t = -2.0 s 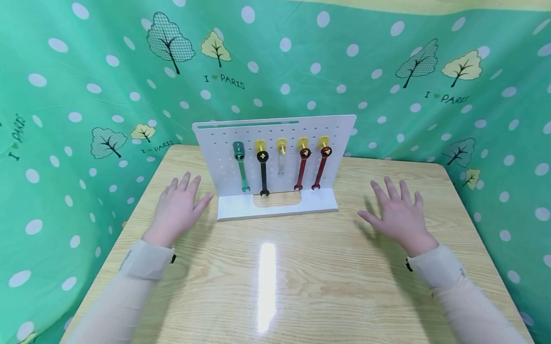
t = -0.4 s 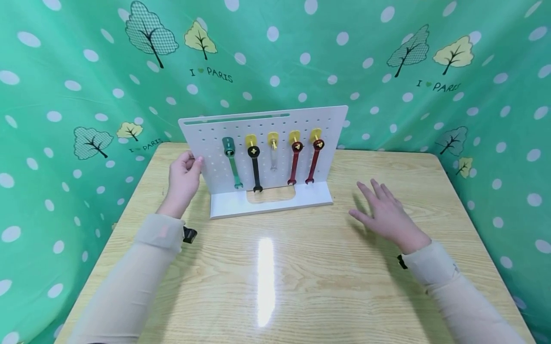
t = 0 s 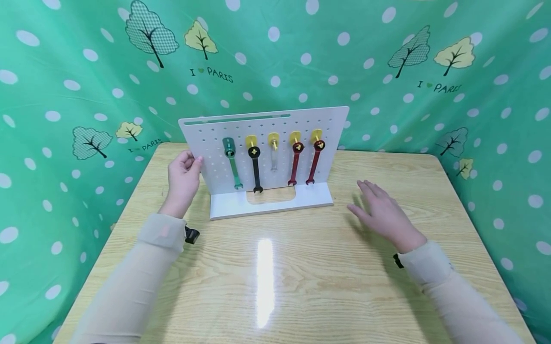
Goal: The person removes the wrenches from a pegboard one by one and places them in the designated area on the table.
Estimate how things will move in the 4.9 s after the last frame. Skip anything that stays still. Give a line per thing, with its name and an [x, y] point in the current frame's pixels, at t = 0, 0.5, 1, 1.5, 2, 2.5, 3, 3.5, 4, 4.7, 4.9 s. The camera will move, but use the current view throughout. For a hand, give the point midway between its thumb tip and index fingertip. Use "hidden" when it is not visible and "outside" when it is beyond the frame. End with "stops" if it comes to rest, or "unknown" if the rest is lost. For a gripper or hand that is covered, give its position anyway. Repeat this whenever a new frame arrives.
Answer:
right hand: [352, 193] [339, 182] [329, 177] [322, 168] [316, 164] [311, 164] [309, 164] [311, 165] [316, 167] stops

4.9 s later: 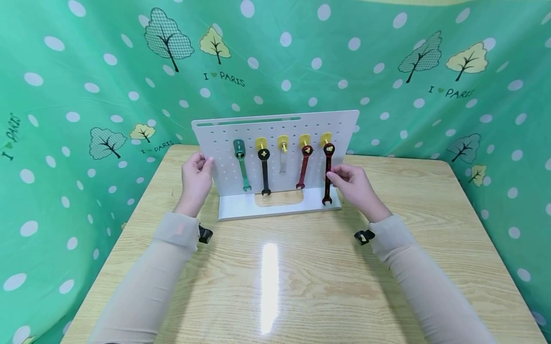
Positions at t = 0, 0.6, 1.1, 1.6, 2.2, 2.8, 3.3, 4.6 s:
red combination wrench: [328, 174] [329, 177] [330, 181] [332, 183] [332, 183] [332, 180] [334, 181] [350, 190]
right hand: [325, 174] [326, 176] [327, 179] [329, 179] [329, 179] [329, 177] [331, 178] [348, 186]

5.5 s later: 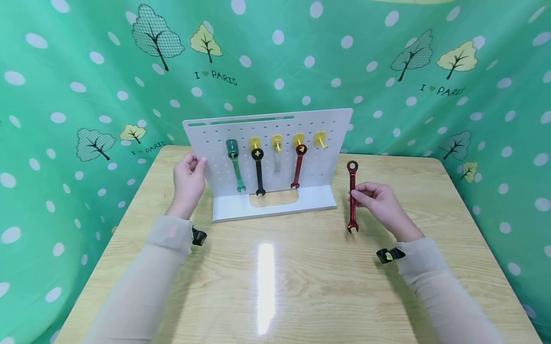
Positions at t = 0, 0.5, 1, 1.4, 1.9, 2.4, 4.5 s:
red combination wrench: [352, 196] [355, 200] [356, 204] [356, 206] [356, 209] [356, 211] [358, 219]
right hand: [351, 193] [352, 197] [354, 199] [354, 202] [353, 205] [353, 206] [357, 217]

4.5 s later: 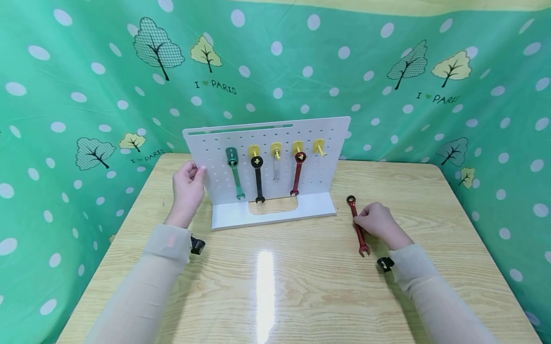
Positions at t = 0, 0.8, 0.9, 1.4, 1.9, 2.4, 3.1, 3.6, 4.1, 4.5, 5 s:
right hand: [356, 223] [357, 219] [357, 215] [344, 203] [340, 205] [336, 206] [329, 201] [322, 197] [319, 196] stops

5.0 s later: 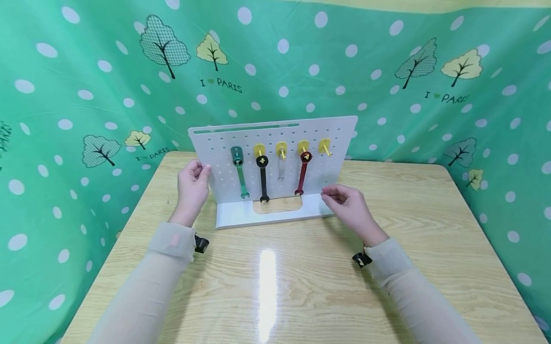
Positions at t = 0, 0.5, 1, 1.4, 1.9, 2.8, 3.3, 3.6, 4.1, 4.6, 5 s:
right hand: [321, 194] [319, 193] [318, 191] [316, 190] [313, 188] [310, 182] [309, 180] [309, 177] [303, 175] stops

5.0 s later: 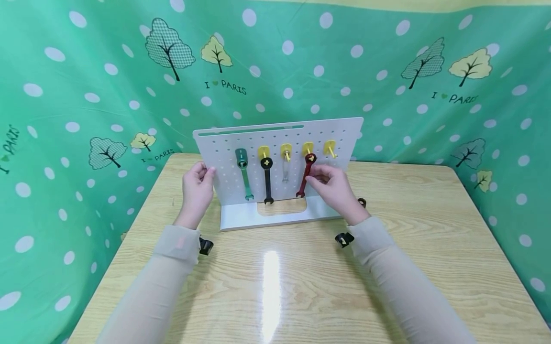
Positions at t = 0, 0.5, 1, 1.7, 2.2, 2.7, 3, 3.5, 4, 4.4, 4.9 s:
red combination wrench: [306, 176] [305, 177] [308, 180] [311, 185] [311, 189] stops
right hand: [304, 175] [303, 176] [306, 179] [309, 183] stops

